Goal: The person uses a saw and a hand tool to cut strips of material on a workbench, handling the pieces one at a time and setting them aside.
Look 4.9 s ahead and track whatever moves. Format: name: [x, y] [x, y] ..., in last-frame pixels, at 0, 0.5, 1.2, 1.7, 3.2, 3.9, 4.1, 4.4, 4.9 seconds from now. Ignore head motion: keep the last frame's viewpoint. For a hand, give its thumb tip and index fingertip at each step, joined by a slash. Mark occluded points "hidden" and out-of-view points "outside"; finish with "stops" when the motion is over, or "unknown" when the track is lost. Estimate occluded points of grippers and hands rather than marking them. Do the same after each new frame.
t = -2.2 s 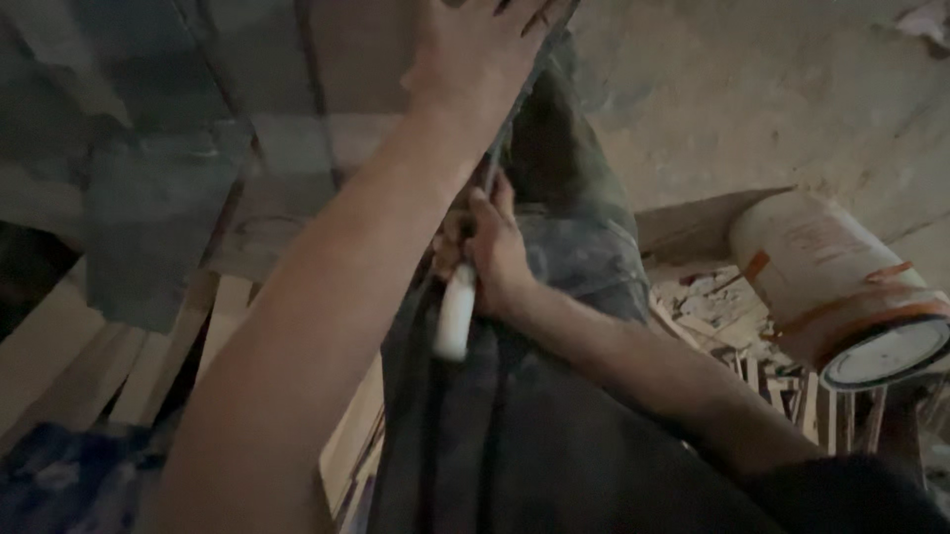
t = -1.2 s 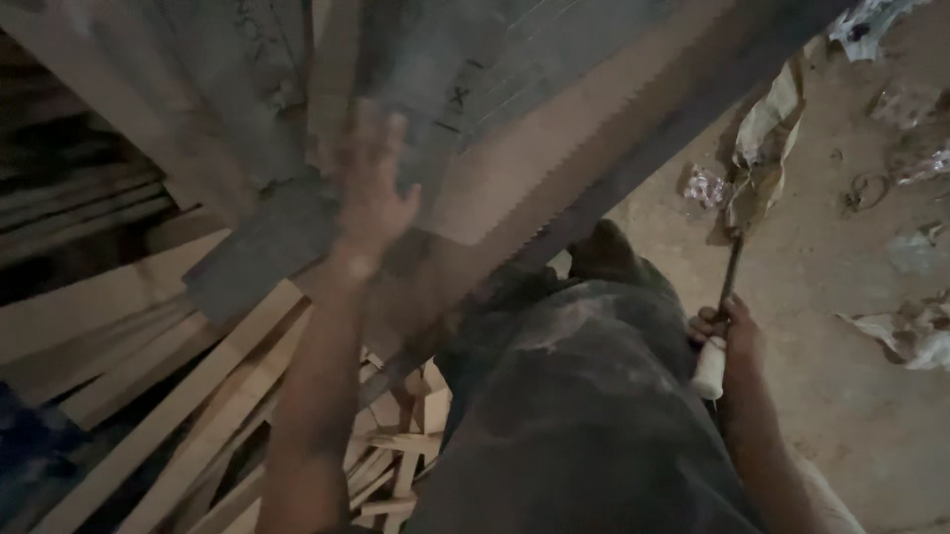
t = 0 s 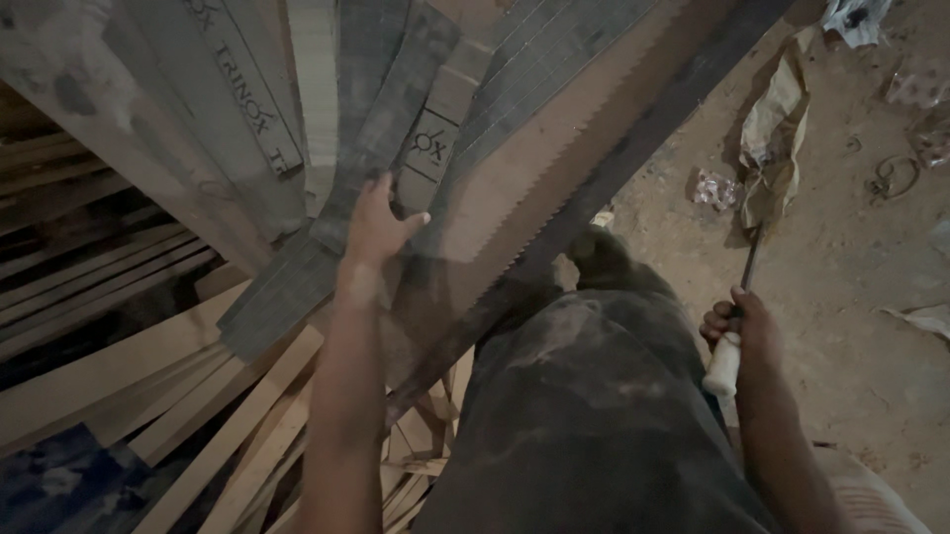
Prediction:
metal file with white handle: [739, 307] [745, 310] [801, 282] [770, 166] [769, 171] [770, 149] [768, 143] [764, 140] [761, 139]
grey laminate strip printed OX: [429, 144] [408, 135] [563, 184] [625, 188] [597, 231] [641, 172] [637, 177] stops
left hand: [426, 219]/[384, 173] [408, 204]/[370, 150] [562, 231]/[534, 178] [615, 237]/[601, 182] [567, 204]/[589, 195] [621, 207]/[622, 190] [633, 218]/[626, 187] stops
right hand: [735, 292]/[741, 304] [746, 298]/[751, 311] [776, 283]/[806, 260] [745, 168]/[746, 175] [739, 164]/[718, 184] [745, 133]/[737, 143] [737, 114]/[736, 126] [735, 113]/[742, 117] [728, 123]/[735, 126]

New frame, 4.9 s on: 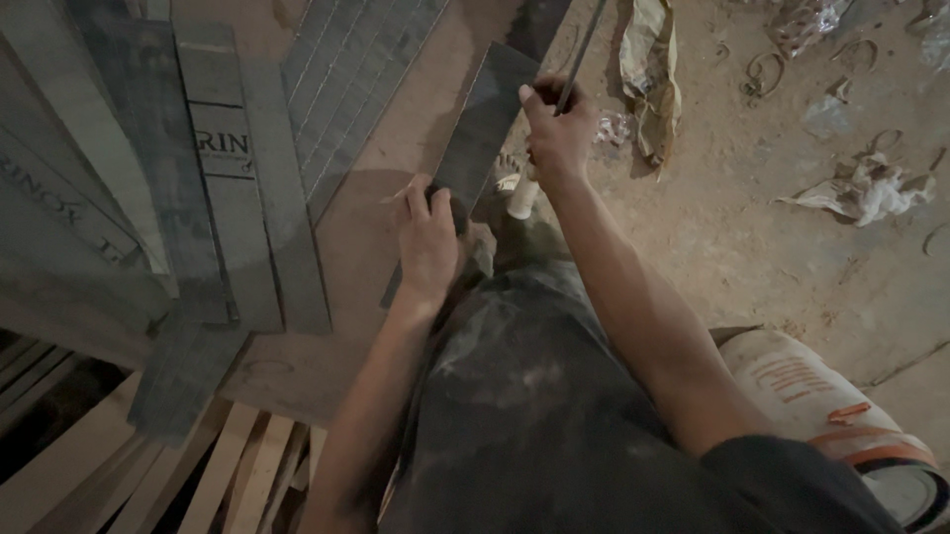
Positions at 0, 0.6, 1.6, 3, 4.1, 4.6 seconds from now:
metal file with white handle: [563, 101] [547, 102] [527, 135] [550, 104] [551, 144] [529, 180]
grey laminate strip printed OX: [457, 178] [452, 175] [445, 207] [450, 178] [447, 173] [453, 170]
left hand: [468, 223]/[447, 192] [431, 270]/[417, 240] [406, 338]/[395, 327] [413, 317]/[404, 303] [472, 150]/[496, 92] [473, 130]/[509, 77]
right hand: [526, 93]/[536, 93] [525, 94]/[537, 97] [508, 98]/[529, 104] [519, 97]/[530, 92] [521, 150]/[525, 125] [504, 191]/[517, 128]

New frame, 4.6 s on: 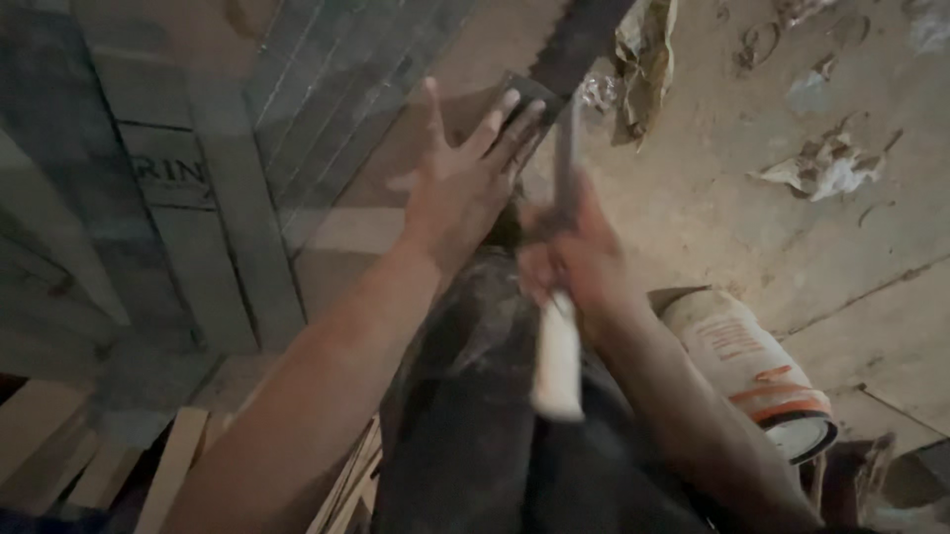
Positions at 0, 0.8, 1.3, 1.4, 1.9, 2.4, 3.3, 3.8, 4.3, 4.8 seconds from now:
metal file with white handle: [564, 237] [492, 254] [499, 254] [529, 225] [554, 178] [562, 164] [475, 291] [485, 310] [534, 229] [538, 216]
grey laminate strip printed OX: [472, 208] [482, 197] [494, 182] [493, 185] [489, 200] [482, 183] [478, 204] [478, 205] [494, 196] [489, 183]
left hand: [496, 161]/[545, 105] [442, 193]/[544, 108] [452, 170]/[562, 95] [442, 181]/[554, 106] [503, 161]/[546, 104] [462, 227]/[478, 197] [432, 224]/[514, 162] [429, 222]/[515, 154] [484, 196]/[508, 161] [443, 263]/[495, 185]
right hand: [537, 250]/[552, 171] [485, 274]/[501, 206] [489, 272]/[514, 214] [505, 240]/[519, 202] [516, 155]/[574, 113] [531, 149]/[589, 109] [469, 310]/[483, 243] [478, 313]/[489, 256] [498, 209]/[547, 161] [520, 214]/[559, 174]

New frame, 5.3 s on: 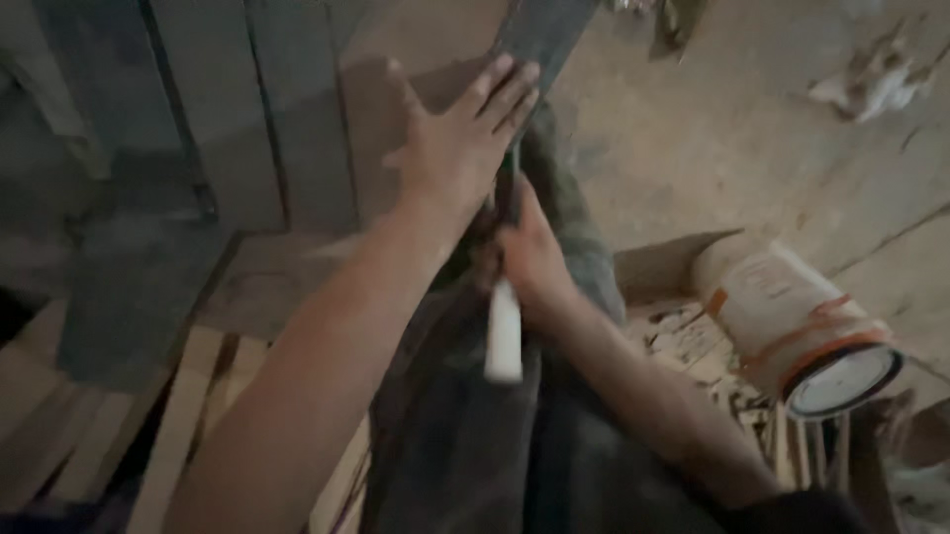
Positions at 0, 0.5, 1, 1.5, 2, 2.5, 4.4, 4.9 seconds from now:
metal file with white handle: [509, 230] [504, 251] [474, 249] [493, 218] [679, 13] outside hidden hidden
grey laminate strip printed OX: [527, 67] [525, 73] [520, 70] [529, 39] outside outside [512, 53] [491, 72]
left hand: [445, 152]/[538, 58] [436, 149]/[534, 58] [441, 138]/[535, 50] [436, 125]/[538, 38] [472, 166]/[506, 107] [459, 192]/[486, 139] [450, 230]/[440, 186] [434, 231]/[426, 198]
right hand: [501, 221]/[512, 160] [472, 262]/[505, 188] [448, 262]/[471, 198] [488, 228]/[512, 171] outside outside unknown

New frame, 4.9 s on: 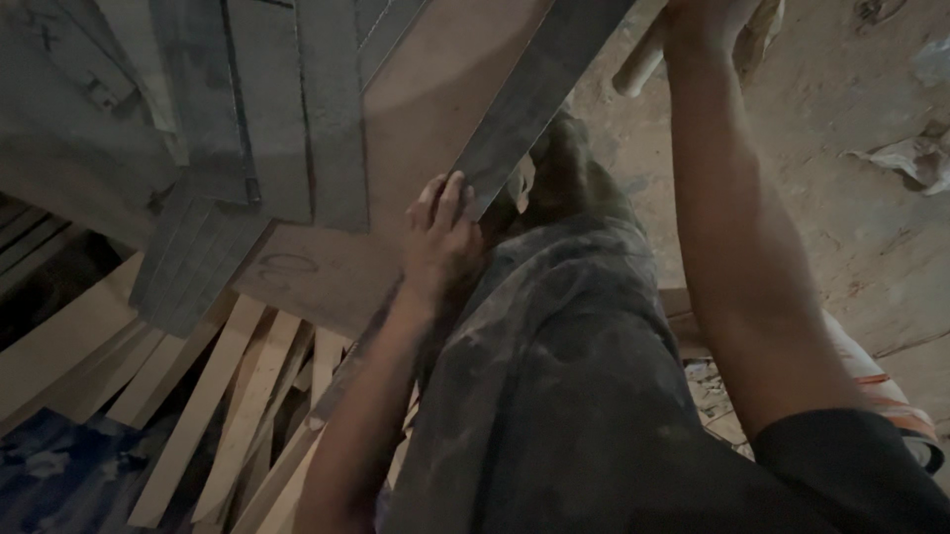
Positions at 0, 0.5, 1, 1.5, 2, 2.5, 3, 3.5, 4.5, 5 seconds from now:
metal file with white handle: hidden outside outside [716, 6] [692, 33] [707, 7] [672, 30] [690, 39] [636, 94] [650, 98]
grey laminate strip printed OX: [537, 82] [589, 39] [598, 31] [596, 16] outside outside [621, 14] [620, 7] [619, 35] [623, 23]
left hand: [468, 220]/[465, 188] [494, 189]/[497, 171] [606, 12]/outside outside outside outside [550, 4]/outside outside outside unknown

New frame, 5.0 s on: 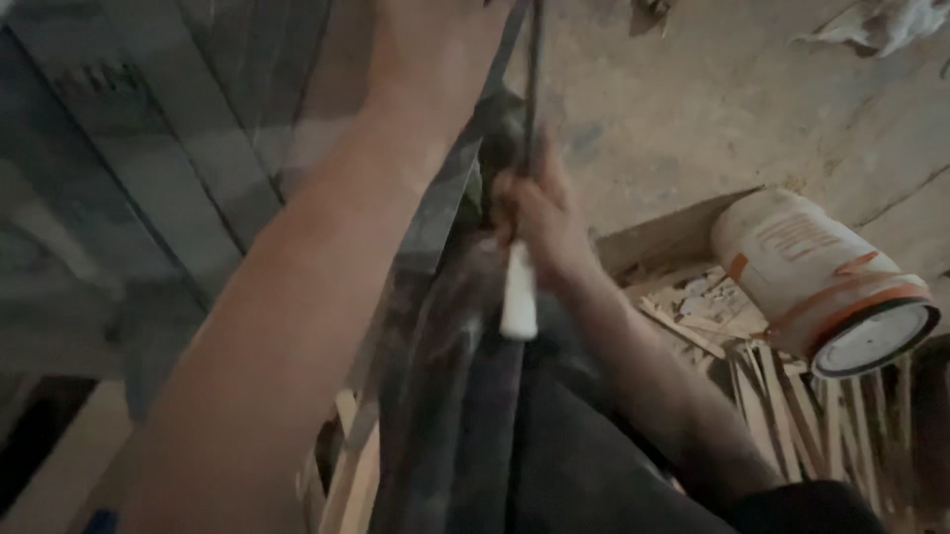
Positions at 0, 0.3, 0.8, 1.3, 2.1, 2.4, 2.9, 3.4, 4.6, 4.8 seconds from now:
metal file with white handle: [528, 163] [537, 96] [547, 53] [530, 165] [460, 201] [450, 237] [464, 259] [435, 256] [641, 199] [657, 199]
grey laminate strip printed OX: [473, 107] [475, 97] [467, 66] [459, 65] [462, 71] [441, 93] [442, 96] [441, 96] outside outside
right hand: [496, 178]/[531, 110] [488, 90]/[566, 12] [504, 42]/outside [515, 170]/[534, 93] [440, 215]/[474, 139] [433, 247]/[465, 172] [441, 284]/[462, 213] [426, 282]/[435, 229] [639, 194]/[638, 196] [646, 196]/[652, 189]

